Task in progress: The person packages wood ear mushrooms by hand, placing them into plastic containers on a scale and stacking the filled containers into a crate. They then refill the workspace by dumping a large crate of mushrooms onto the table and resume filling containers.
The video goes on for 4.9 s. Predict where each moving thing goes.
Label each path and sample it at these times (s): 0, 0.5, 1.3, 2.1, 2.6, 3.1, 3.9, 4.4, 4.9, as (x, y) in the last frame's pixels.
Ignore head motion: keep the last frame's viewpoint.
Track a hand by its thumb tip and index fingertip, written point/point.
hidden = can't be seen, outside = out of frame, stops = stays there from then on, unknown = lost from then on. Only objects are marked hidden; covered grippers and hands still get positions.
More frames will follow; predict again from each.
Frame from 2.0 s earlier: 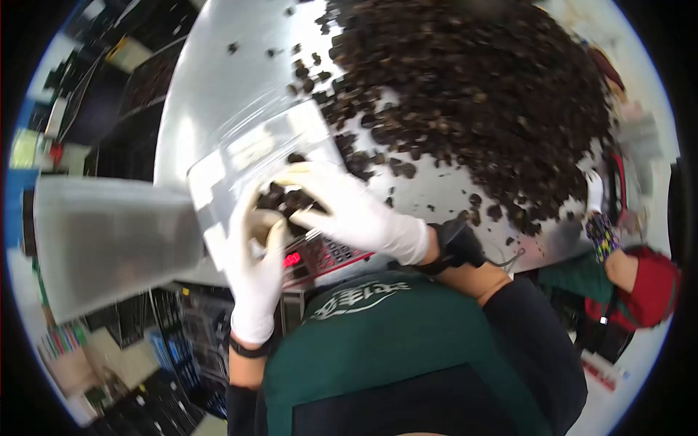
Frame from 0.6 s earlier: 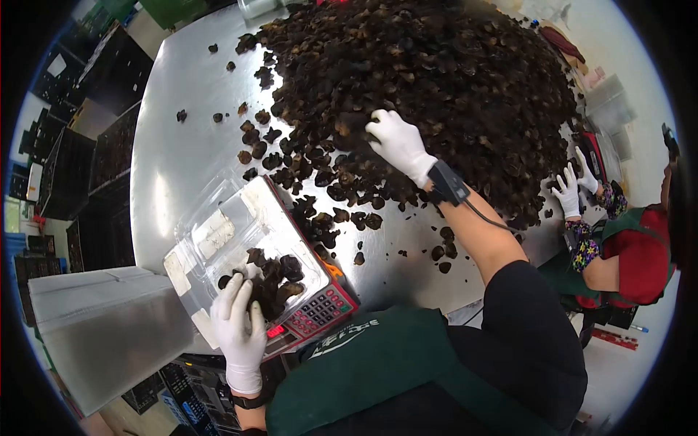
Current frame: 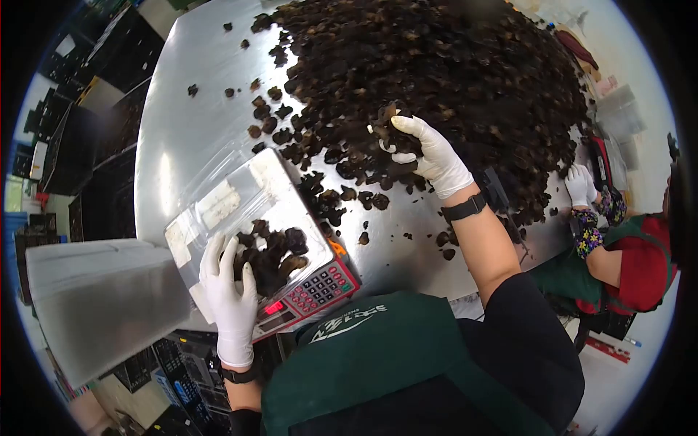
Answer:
handful of wood ear mushrooms: (386, 131) (245, 256) (268, 249) stops
small wood ear mushroom piece: hidden hidden hidden hidden (414, 154) (455, 193) hidden hidden hidden
left hand: (243, 269)/(234, 240) (239, 280)/(203, 246) (253, 271)/(231, 238) (250, 274)/(225, 242) (228, 298)/(200, 271) (246, 279)/(225, 247) (225, 291)/(203, 262) stops
right hand: (392, 118)/(379, 116) (253, 279)/(234, 261) (356, 128)/(348, 122) (492, 240)/(489, 230) (417, 156)/(414, 150) (462, 188)/(452, 184) (459, 158)/(458, 144) (446, 127)/(449, 123) (453, 136)/(450, 126)

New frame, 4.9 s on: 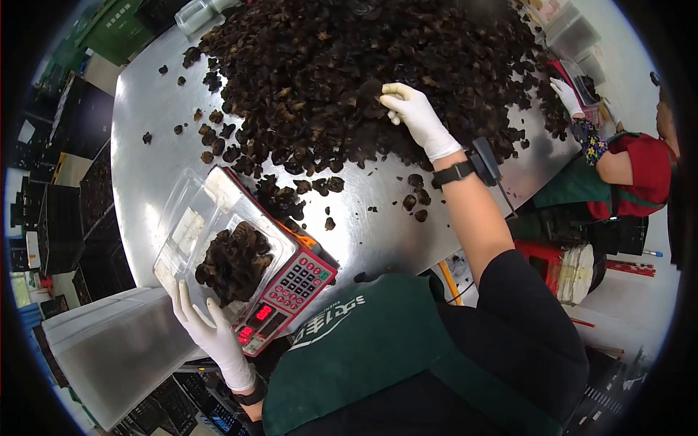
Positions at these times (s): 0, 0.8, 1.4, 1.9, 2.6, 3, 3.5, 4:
large wood ear mushroom: (371, 97) (390, 162) (358, 186) (319, 242) (295, 269) (278, 275) (280, 280) (300, 287)
left hand: (206, 304)/(182, 283) (210, 297)/(187, 272) (216, 303)/(191, 278) (271, 283)/(257, 253) (278, 272)/(280, 258) (260, 279)/(268, 259) (268, 288)/(280, 269) (296, 294)/(294, 273)
right hand: (381, 99)/(377, 91) (395, 149)/(378, 147) (366, 192)/(351, 174) (332, 237)/(306, 224) (309, 239)/(297, 262) (300, 259)/(284, 252) (294, 280)/(285, 259) (308, 276)/(302, 265)

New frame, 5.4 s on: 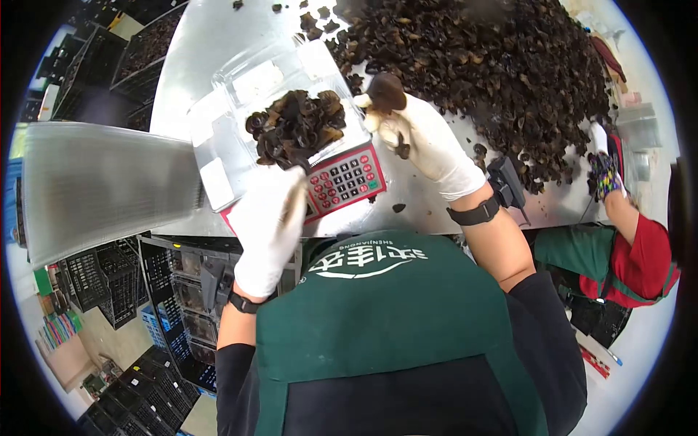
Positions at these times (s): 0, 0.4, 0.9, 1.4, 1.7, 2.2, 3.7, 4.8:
left hand: (302, 184)/(300, 173) (288, 142)/(276, 101) (288, 143)/(282, 101) (227, 148)/(210, 114) (186, 187)/(164, 161) (299, 141)/(287, 94) (359, 201)/(353, 193) (195, 130)/(188, 120)
right hand: (386, 98)/(361, 107) (304, 124)/(291, 96) (451, 74)/(451, 62) (455, 84)/(450, 79) (440, 86)/(436, 77) (304, 134)/(285, 103) (377, 191)/(362, 179) (412, 116)/(400, 110)

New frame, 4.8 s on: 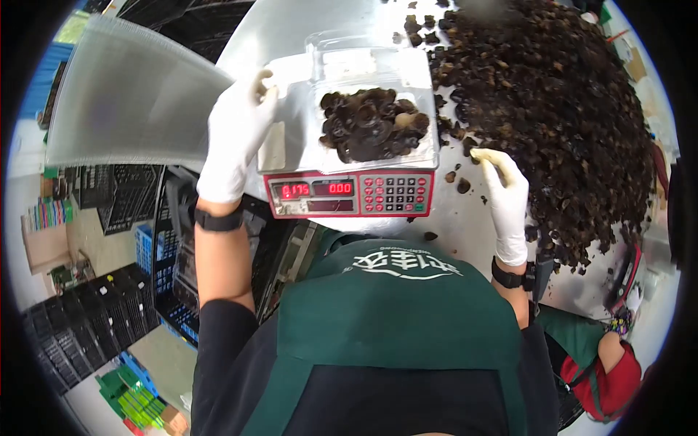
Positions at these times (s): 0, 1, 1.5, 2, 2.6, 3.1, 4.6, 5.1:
clear plastic clamshell container: (369, 104) (369, 104) (369, 104) (366, 103) (372, 124) (380, 127) hidden hidden
left hand: (276, 88)/(270, 74) (293, 58)/(292, 30) (280, 64)/(264, 38) (306, 55)/(285, 32) (305, 150)/(320, 119) (328, 177)/(305, 125) (63, 103)/(65, 91) unknown
right hand: (484, 164)/(476, 153) (471, 134)/(476, 121) (465, 130)/(459, 127) (456, 115)/(455, 107) (453, 122)/(446, 100) (437, 153)/(435, 118) (433, 199)/(420, 181) (525, 160)/(547, 127)

